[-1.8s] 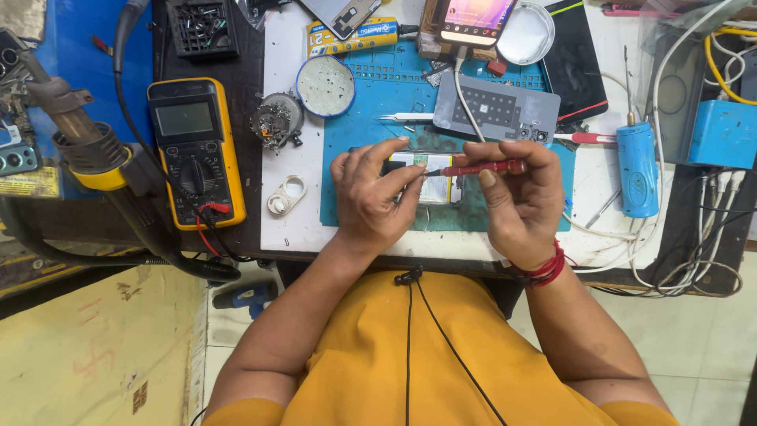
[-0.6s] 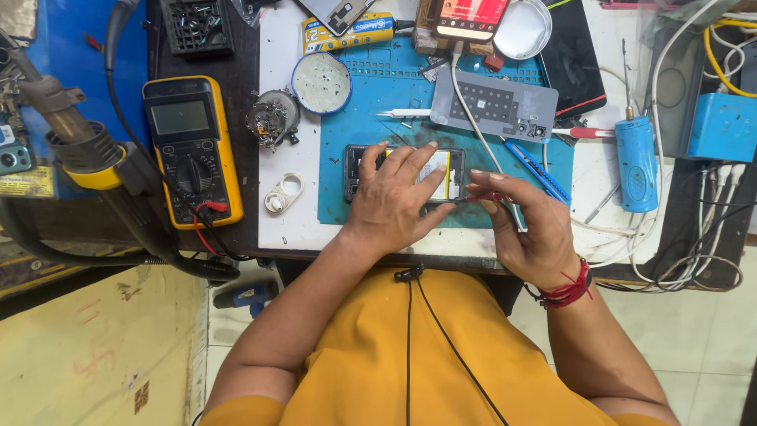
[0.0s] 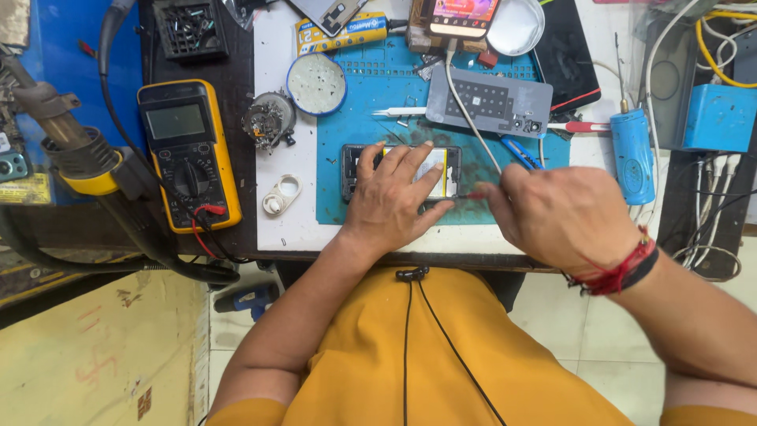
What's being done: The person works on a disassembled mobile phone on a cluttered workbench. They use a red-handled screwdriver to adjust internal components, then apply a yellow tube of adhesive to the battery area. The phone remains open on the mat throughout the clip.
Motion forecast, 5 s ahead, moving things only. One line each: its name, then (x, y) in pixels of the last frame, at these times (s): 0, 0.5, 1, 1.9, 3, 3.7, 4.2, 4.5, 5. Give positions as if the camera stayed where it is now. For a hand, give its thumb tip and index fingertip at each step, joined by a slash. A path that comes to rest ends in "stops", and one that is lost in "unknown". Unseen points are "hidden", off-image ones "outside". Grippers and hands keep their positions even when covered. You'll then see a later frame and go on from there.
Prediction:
red precision screwdriver: (477, 195) (472, 199) (471, 196) (369, 104) (472, 163) (480, 153) stops
left hand: (447, 205)/(436, 167) (448, 207)/(438, 170) (447, 207)/(437, 168) (449, 210)/(441, 167) (419, 176)/(417, 165) (445, 199)/(430, 169) stops
right hand: (483, 194)/(522, 200) (471, 205)/(510, 209) (464, 209)/(485, 199) (371, 105)/(373, 90) (488, 171)/(507, 153) (491, 156)/(497, 130) (480, 151)/(484, 132) (480, 150)/(513, 149) (475, 152)/(514, 147)

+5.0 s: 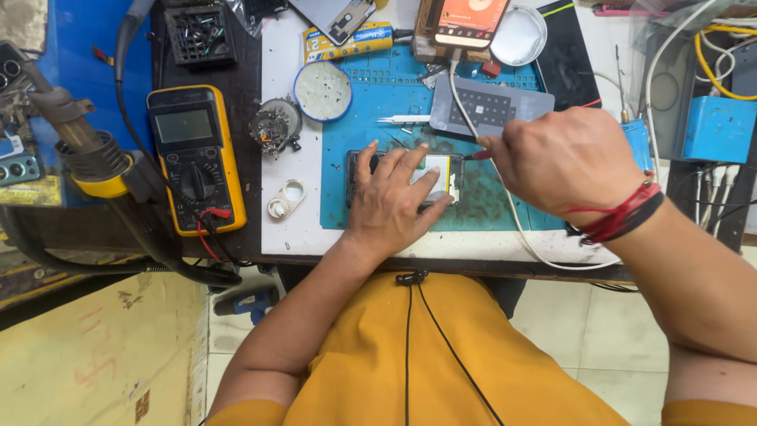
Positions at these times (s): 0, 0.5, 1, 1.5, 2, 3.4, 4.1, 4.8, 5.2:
red precision screwdriver: (481, 155) (481, 141) (396, 65) (479, 141) (476, 162) (476, 143) (477, 147) (475, 152) (471, 151)
left hand: (447, 200)/(435, 173) (446, 199)/(433, 174) (442, 194)/(433, 177) (423, 174)/(406, 152) (421, 179)/(418, 171) (452, 202)/(438, 171) stops
right hand: (480, 156)/(519, 152) (469, 135)/(492, 135) (397, 67)/(406, 45) (495, 140)/(512, 114) (489, 165)/(506, 136) (465, 146)/(492, 141) (470, 146)/(506, 146) (474, 151)/(514, 146) (463, 152)/(487, 147)

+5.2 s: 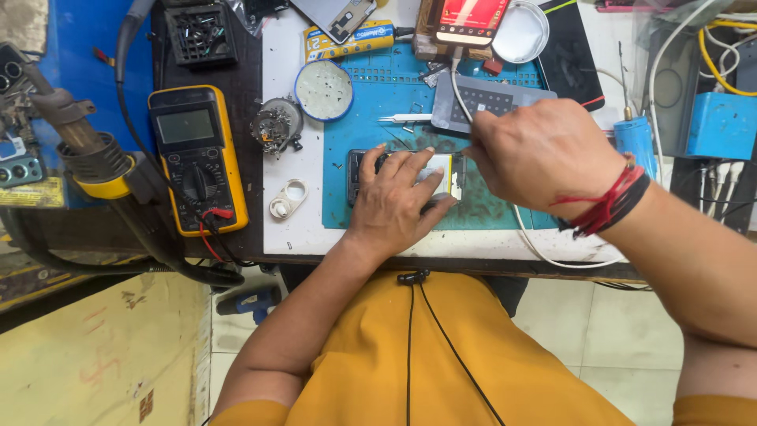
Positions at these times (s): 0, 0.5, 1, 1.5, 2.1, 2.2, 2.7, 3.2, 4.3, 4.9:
red precision screwdriver: (473, 150) (469, 147) (474, 81) (493, 114) (487, 154) (486, 156) (480, 172) (474, 177) (488, 166) (486, 166)
left hand: (451, 202)/(438, 175) (451, 202)/(438, 174) (451, 193)/(439, 177) (424, 169)/(413, 147) (429, 175)/(425, 169) (428, 176)/(426, 169) (430, 182)/(428, 176) (437, 191)/(433, 181) (453, 206)/(442, 181) (452, 206)/(440, 184)
right hand: (466, 151)/(489, 146) (464, 135)/(501, 141) (464, 83)/(477, 62) (498, 113)/(520, 86) (495, 154)/(514, 120) (492, 156)/(512, 122) (473, 173)/(492, 138) (475, 183)/(490, 148) (482, 166)/(496, 146) (485, 169)/(518, 168)

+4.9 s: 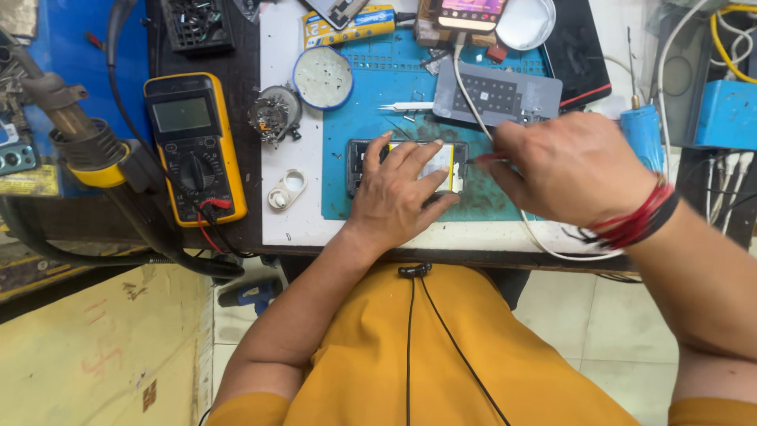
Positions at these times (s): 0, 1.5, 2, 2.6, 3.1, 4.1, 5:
red precision screwdriver: (487, 159) (468, 71) (478, 137) (488, 154) (485, 160) (493, 166) (489, 172)
left hand: (453, 199)/(441, 177) (432, 172)/(423, 163) (423, 164)/(420, 155) (434, 176)/(427, 172) (434, 178)/(430, 172) (453, 204)/(442, 172) (453, 203)/(442, 173)
right hand: (486, 161)/(520, 160) (482, 69)/(500, 48) (502, 129)/(514, 103) (500, 155)/(520, 129) (491, 165)/(509, 135) (500, 171)/(507, 142) (488, 179)/(524, 182)

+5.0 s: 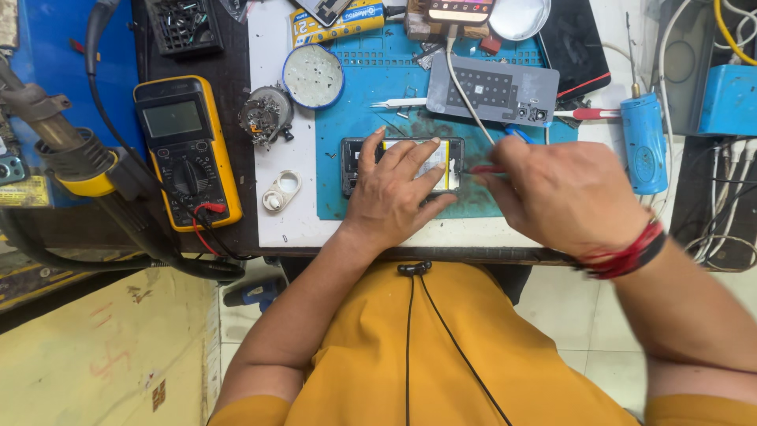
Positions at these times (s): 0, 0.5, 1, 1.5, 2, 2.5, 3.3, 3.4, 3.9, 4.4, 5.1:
red precision screwdriver: (485, 170) (480, 172) (474, 173) (500, 132) (408, 41) (480, 95) (483, 145) (483, 146) (478, 160) (479, 185) (479, 194)
left hand: (450, 201)/(439, 171) (451, 201)/(440, 171) (450, 199)/(448, 192) (444, 202)/(445, 201) (458, 221)/(449, 210) (413, 161)/(395, 139) (424, 171)/(420, 165) (425, 170)/(421, 164) (424, 176)/(421, 168) (454, 204)/(445, 167) (458, 199)/(447, 166)
right hand: (484, 178)/(522, 180) (479, 174)/(512, 175) (480, 176)/(494, 168) (476, 138)/(496, 123) (404, 45)/(418, 15) (491, 92)/(511, 68) (495, 144)/(517, 115) (494, 148)/(516, 114) (478, 166)/(504, 131) (485, 189)/(490, 162) (463, 200)/(476, 184)

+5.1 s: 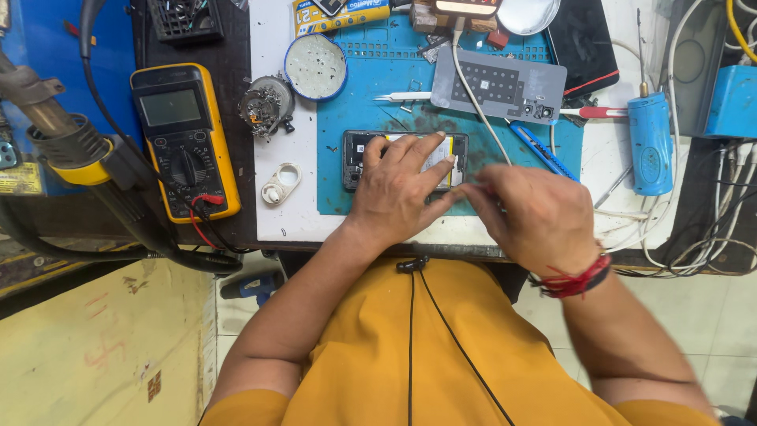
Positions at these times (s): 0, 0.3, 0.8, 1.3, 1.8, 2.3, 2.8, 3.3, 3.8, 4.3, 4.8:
red precision screwdriver: (483, 189) (474, 190) (463, 188) (467, 186) (466, 187) (462, 178) (471, 84) (498, 94) (475, 140) (472, 158) (448, 117)
opened mobile phone with exposed battery: (405, 161) (405, 161) (405, 161) (405, 161) (405, 161) (405, 161) (405, 161) (446, 163) stops
left hand: (460, 194)/(449, 160) (453, 196)/(450, 159) (455, 195)/(449, 160) (461, 193)/(451, 159) (458, 193)/(450, 160) (458, 192)/(448, 159) (392, 198)/(352, 129) (439, 193)/(400, 126) (416, 166)/(412, 155) (417, 170)/(415, 159) (445, 189)/(389, 98)
right hand: (466, 195)/(480, 179) (478, 198)/(503, 196) (465, 195)/(494, 192) (473, 196)/(504, 197) (470, 195)/(488, 194) (465, 181)/(495, 182) (453, 85)/(464, 73) (506, 82)/(519, 64) (485, 134)/(495, 109) (460, 164)/(478, 125) (445, 125)/(449, 94)

